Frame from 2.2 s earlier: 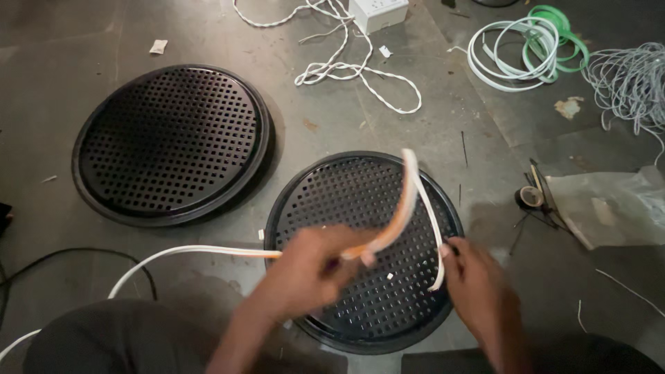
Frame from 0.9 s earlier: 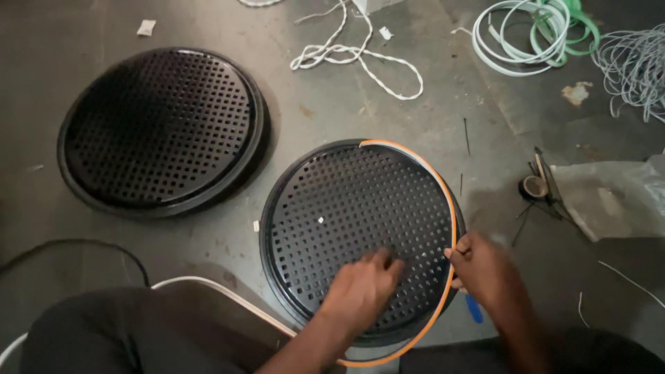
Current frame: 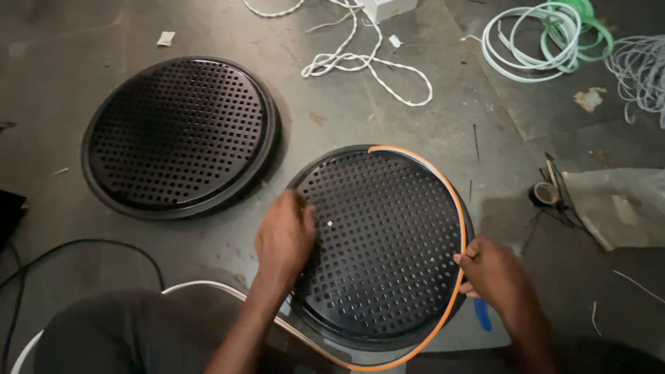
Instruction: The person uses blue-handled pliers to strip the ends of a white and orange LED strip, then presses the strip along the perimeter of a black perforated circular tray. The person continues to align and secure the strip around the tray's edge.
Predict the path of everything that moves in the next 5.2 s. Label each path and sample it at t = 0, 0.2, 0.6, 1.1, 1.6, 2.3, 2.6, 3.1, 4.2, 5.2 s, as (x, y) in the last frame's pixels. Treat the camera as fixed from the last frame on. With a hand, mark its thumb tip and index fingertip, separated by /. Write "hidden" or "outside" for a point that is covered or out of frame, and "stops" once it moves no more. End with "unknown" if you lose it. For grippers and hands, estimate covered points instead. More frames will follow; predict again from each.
white and orange LED strip: (405, 358) (416, 348) (441, 309) (466, 284) (471, 256) (470, 271) (472, 270) (471, 277) (278, 316) (235, 265)
left hand: (314, 210)/(301, 200) (328, 224)/(319, 214) (291, 193)/(270, 181) (374, 161)/(375, 150) (376, 146)/(395, 141) (355, 167)/(369, 145) (365, 150)/(372, 143) (362, 150)/(372, 146) (59, 371)/(64, 362) (97, 212)/(78, 198)
right hand: (454, 255)/(465, 262) (454, 253)/(465, 258) (466, 247)/(476, 247) (471, 244)/(478, 224) (475, 240)/(476, 208) (470, 242)/(477, 210) (472, 241)/(479, 215) (472, 240)/(477, 215) (353, 352)/(340, 326) (351, 352)/(338, 324)

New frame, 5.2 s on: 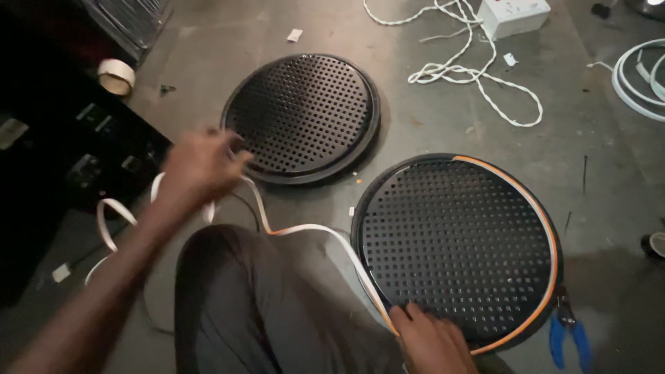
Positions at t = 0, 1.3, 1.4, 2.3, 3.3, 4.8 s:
white and orange LED strip: (327, 231) (307, 246) (299, 245) (256, 199) (306, 283) (324, 198)
left hand: (245, 160)/(234, 148) (233, 187)/(234, 186) (214, 184)/(216, 184) (257, 138)/(242, 133) (145, 241)/(110, 238) (318, 196)/(294, 191)
right hand: (409, 345)/(401, 316) (411, 340)/(411, 331) (411, 339)/(409, 326) (407, 342)/(395, 326) (398, 342)/(402, 333) (401, 323)/(405, 313)

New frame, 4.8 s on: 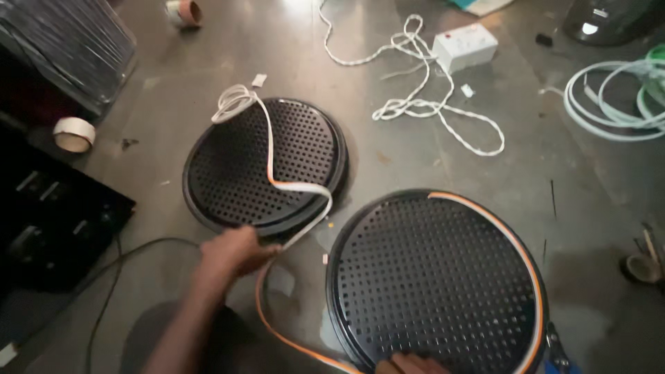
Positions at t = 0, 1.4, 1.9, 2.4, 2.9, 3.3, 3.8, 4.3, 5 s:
white and orange LED strip: (286, 247) (342, 238) (330, 219) (333, 219) (327, 243) (324, 234) (329, 219) (348, 187) (373, 177)
left hand: (279, 247)/(253, 244) (331, 280)/(308, 291) (326, 283)/(318, 293) (336, 276)/(324, 284) (330, 272)/(320, 282) (327, 284)/(313, 291) (327, 276)/(321, 270) (327, 276)/(324, 264) (328, 277)/(323, 270)
right hand: outside/(386, 362) outside/(373, 362) outside/(359, 365) (373, 373)/(374, 360) (427, 350)/(435, 342) outside (353, 258)/(357, 237) (403, 140)/(405, 139) (375, 93)/(386, 80)

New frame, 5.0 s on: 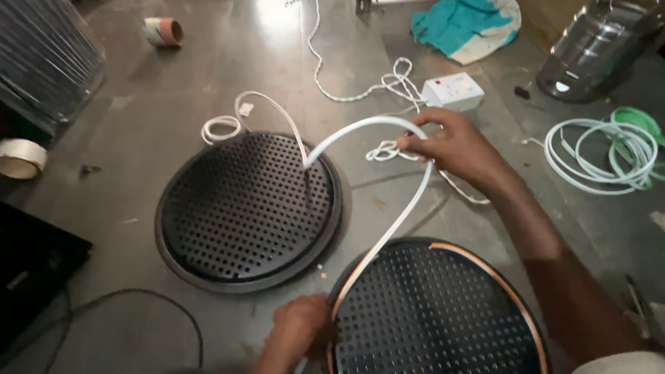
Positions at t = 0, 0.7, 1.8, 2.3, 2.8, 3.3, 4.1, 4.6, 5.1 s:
white and orange LED strip: (390, 231) (346, 236) (378, 208) (368, 243) (373, 252) (369, 262) (383, 246) (385, 239) (428, 216)
left hand: (331, 340)/(324, 331) (331, 331)/(327, 322) (331, 339)/(330, 327) (323, 356)/(318, 346) (331, 324)/(327, 331) (322, 300)/(322, 316) (366, 267)/(348, 255) (382, 267)/(363, 244) (433, 248)/(437, 234)
right hand: (402, 145)/(409, 132) (406, 187)/(388, 193) (437, 157)/(431, 163) (390, 239)/(385, 227) (399, 241)/(395, 241) outside (484, 315)/(489, 299) (495, 279)/(501, 272) (501, 279)/(493, 266)

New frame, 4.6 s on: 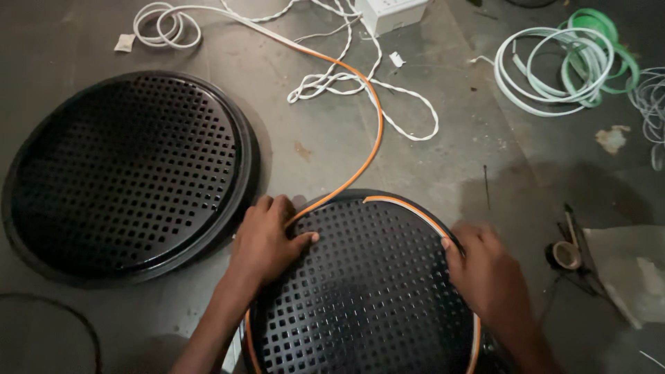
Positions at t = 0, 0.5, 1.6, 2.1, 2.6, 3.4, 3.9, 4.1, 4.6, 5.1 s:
white and orange LED strip: (317, 205) (369, 171) (406, 208) (407, 214) (410, 217) (406, 228) (399, 227) (377, 200) (369, 200) (374, 206)
left hand: (315, 240)/(291, 213) (375, 212)/(379, 194) (387, 221)/(392, 208) (386, 238)/(391, 207) (389, 238)/(393, 209) (381, 244)/(387, 215) (378, 247)/(385, 219) (387, 253)/(394, 221) (355, 212)/(362, 186) (347, 213)/(362, 201)
right hand: (447, 241)/(455, 231) (454, 241)/(446, 226) (471, 269)/(451, 232) outside/(512, 344) (493, 369)/(516, 365) outside outside (421, 327)/(419, 303) (418, 243)/(413, 216) (419, 238)/(411, 213)

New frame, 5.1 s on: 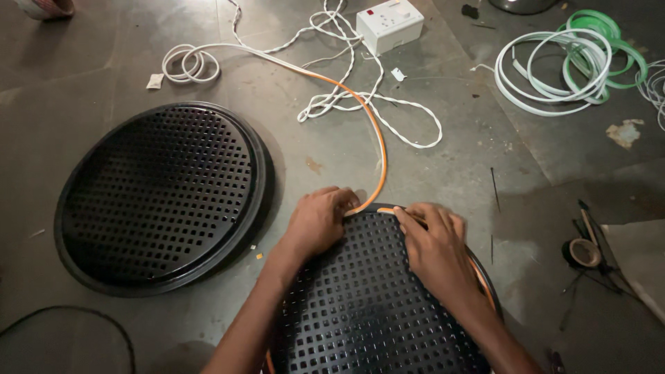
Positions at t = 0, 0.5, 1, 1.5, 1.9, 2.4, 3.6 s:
white and orange LED strip: (364, 207) (366, 206) (345, 213) (356, 210) (376, 204) stops
left hand: (340, 215)/(354, 203) (343, 216)/(358, 205) (309, 226)/(302, 222) (334, 217)/(327, 206) (357, 205)/(364, 199) stops
right hand: (406, 234)/(398, 210) (394, 212)/(375, 189) (393, 210)/(380, 197) stops

